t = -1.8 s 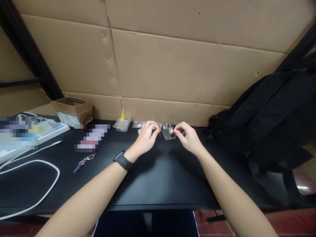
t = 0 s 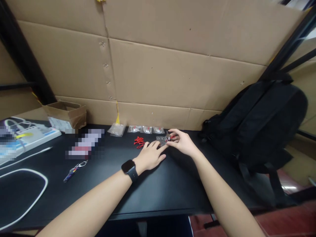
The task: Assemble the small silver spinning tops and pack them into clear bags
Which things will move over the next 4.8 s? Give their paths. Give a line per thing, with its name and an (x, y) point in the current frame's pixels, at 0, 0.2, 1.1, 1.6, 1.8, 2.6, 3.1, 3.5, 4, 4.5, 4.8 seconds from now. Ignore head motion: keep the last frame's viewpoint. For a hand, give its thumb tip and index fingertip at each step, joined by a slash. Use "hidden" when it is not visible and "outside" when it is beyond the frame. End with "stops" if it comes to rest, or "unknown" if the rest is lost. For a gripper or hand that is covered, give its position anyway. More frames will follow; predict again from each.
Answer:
silver spinning top with red stem: (169, 136) (174, 135) (176, 136) (171, 145) (169, 145) (164, 146) (162, 144) (159, 144) stops
silver spinning top with red stem: (170, 136) (175, 135) (177, 136) (172, 145) (170, 145) (165, 145) (163, 144) (160, 144) stops
small clear plastic bag: (162, 140) (164, 140) (166, 141) (162, 142) (161, 142) (155, 141) (156, 142) (156, 143) (161, 149) (158, 147) (159, 144)
left hand: (166, 155)/(169, 145) (167, 155)/(169, 147) (168, 154)/(168, 147) (165, 155)/(167, 148) (165, 156)/(167, 149) (163, 160)/(167, 153) (163, 161)/(167, 156) (164, 164)/(168, 158) (150, 153)/(160, 154) (155, 150)/(154, 151) (154, 146)/(154, 148)
right hand: (169, 144)/(168, 133) (174, 141)/(173, 132) (177, 142)/(175, 133) (170, 150)/(171, 147) (169, 149)/(169, 146) (168, 150)/(166, 146) (163, 147)/(167, 145) (163, 146)/(165, 144) (169, 146)/(165, 144) (164, 149)/(164, 149) (165, 145)/(166, 148)

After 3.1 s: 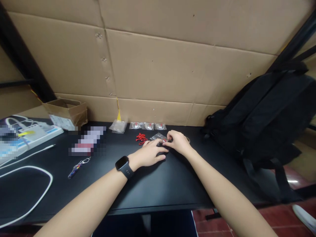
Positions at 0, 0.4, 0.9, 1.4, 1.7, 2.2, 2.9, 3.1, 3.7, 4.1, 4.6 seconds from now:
silver spinning top with red stem: (164, 141) (161, 140) (161, 141) (160, 142) (161, 140) (160, 143) (161, 138) (160, 137) (174, 126) (172, 126) (171, 126)
silver spinning top with red stem: (165, 141) (162, 140) (161, 141) (161, 142) (162, 140) (161, 143) (162, 138) (161, 137) (175, 126) (172, 126) (172, 126)
small clear plastic bag: (159, 139) (158, 140) (163, 145) (161, 143) (162, 140) (160, 143) (161, 138) (160, 138) (174, 126) (172, 127) (172, 126)
left hand: (165, 157)/(169, 152) (166, 161)/(170, 155) (152, 150)/(162, 150) (157, 147)/(156, 147) (156, 142)/(156, 144) (155, 142)/(158, 143) (156, 137)/(158, 138) (156, 136)/(157, 137) (152, 139)/(153, 137) (151, 140)/(153, 140) (118, 131)/(120, 121)
right hand: (165, 144)/(169, 141) (165, 143)/(167, 140) (172, 142)/(167, 140) (166, 145)/(166, 145) (167, 141)/(168, 145) (167, 142)/(163, 139) (165, 136)/(163, 138) (164, 137)/(163, 137) (174, 128)/(176, 127) (173, 128)/(176, 128) (183, 128)/(183, 125)

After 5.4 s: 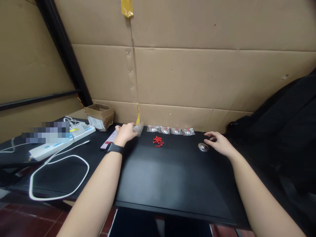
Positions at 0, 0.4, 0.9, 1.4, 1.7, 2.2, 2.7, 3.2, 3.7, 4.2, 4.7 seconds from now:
small clear plastic bag: (139, 128) (158, 114) (184, 141) stops
silver spinning top disc: (203, 147) (203, 146) (202, 147) (202, 145) (200, 138) (188, 139) (184, 139) (183, 142) (181, 143) (180, 142) (179, 142)
small red plastic stem: hidden hidden hidden hidden (165, 145) (176, 146) (176, 141) (179, 144) (179, 143) stops
left hand: (136, 133)/(137, 127) (155, 124)/(155, 123) (167, 150)/(169, 136) (162, 147)/(162, 144) (165, 145)/(164, 146) (179, 149)/(175, 148) (179, 144)/(177, 148) (179, 144)/(180, 142) (179, 142)/(180, 144) (178, 142)/(179, 143) (179, 142)/(179, 142)
right hand: (205, 140)/(205, 136) (202, 143)/(201, 138) (202, 150)/(200, 144) (203, 148)/(200, 140) (201, 143)/(200, 133) (191, 146)/(189, 136) (188, 145)/(186, 137) (186, 146)/(185, 137) (184, 150)/(183, 138) (181, 149)/(182, 138) (179, 149)/(181, 138)

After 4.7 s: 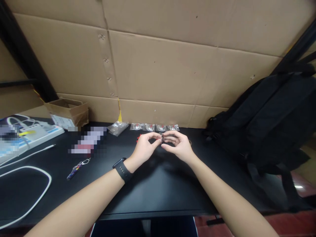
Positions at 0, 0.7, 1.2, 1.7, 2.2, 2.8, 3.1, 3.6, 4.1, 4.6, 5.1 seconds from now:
silver spinning top disc: (162, 139) (162, 141) (163, 140) (160, 139) (161, 141) (162, 147) (164, 149) (165, 166) stops
silver spinning top disc: (188, 143) (188, 143) (188, 143) (188, 143) (188, 143) (188, 143) (188, 143) (188, 143) (187, 143) (187, 142) (166, 137)
small red plastic stem: (161, 139) (159, 139) (162, 141) (162, 139) (162, 141) (163, 145) (165, 147) (167, 162) (166, 168) stops
small red plastic stem: hidden hidden hidden hidden hidden hidden hidden hidden (145, 140) (148, 141) (159, 137)
left hand: (162, 139)/(163, 139) (161, 139)/(162, 139) (161, 139)/(162, 139) (161, 139)/(161, 140) (162, 140)/(163, 142) (163, 147)/(165, 143) (165, 150)/(166, 150) (168, 165)/(169, 165) (143, 141)/(144, 138) (148, 138)/(147, 140) (160, 137)/(159, 137)
right hand: (163, 147)/(164, 135) (163, 140)/(164, 137) (165, 136)/(164, 140) (161, 143)/(161, 138) (163, 143)/(163, 143) (165, 146)/(165, 148) (168, 146)/(168, 147) (182, 145)/(179, 140) (187, 146)/(183, 139) (188, 145)/(184, 136) (167, 143)/(167, 131)

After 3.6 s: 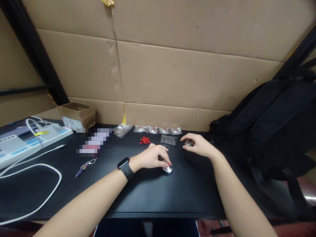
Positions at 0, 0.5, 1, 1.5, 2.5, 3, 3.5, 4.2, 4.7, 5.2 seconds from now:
silver spinning top disc: (189, 144) (189, 146) (189, 145) (168, 139) (165, 141) (164, 141) (164, 143) (167, 150) (174, 151) (175, 154)
small red plastic stem: hidden (148, 142) (151, 143) (161, 140) (162, 140) (162, 140) (164, 143) (168, 148) (177, 150) (176, 151)
left hand: (170, 167)/(172, 168) (146, 143)/(148, 141) (151, 141)/(150, 143) (162, 140)/(162, 139) (163, 142)/(164, 141) (164, 141)/(164, 141) (163, 142)/(163, 140) (167, 152)/(168, 149) (173, 176)/(170, 170) (167, 163)/(166, 166)
right hand: (184, 148)/(181, 143) (189, 149)/(185, 142) (191, 148)/(187, 139) (170, 145)/(169, 134) (164, 149)/(167, 136) (169, 141)/(167, 142) (168, 144)/(168, 146) (171, 147)/(171, 149) (178, 149)/(178, 151) (176, 152)/(174, 149)

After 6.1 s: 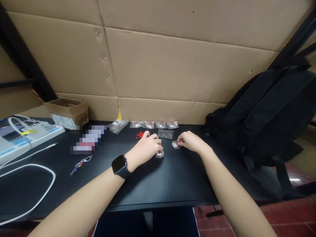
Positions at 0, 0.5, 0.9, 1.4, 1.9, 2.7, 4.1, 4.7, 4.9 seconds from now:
silver spinning top disc: (159, 153) (156, 148) (157, 141) (154, 131) (159, 134) (163, 134) (165, 132) (182, 126) (181, 130)
silver spinning top disc: (176, 145) (175, 144) (169, 138) (168, 134) (169, 133) (164, 134) (166, 132) (183, 126) (182, 130)
small red plastic stem: (178, 143) (177, 142) (172, 138) (170, 134) (171, 133) (166, 133) (169, 133) (185, 127) (184, 130)
left hand: (161, 149)/(160, 154) (157, 143)/(154, 149) (153, 139)/(154, 141) (152, 129)/(152, 131) (156, 133)/(157, 133) (162, 133)/(162, 135) (163, 132)/(163, 133) (165, 146)/(169, 133) (168, 150)/(174, 144)
right hand: (180, 143)/(178, 144) (178, 143)/(179, 145) (173, 138)/(173, 140) (171, 134)/(172, 137) (173, 133)/(172, 135) (167, 134)/(167, 134) (166, 140)/(163, 125) (182, 132)/(180, 122) (181, 135)/(178, 128)

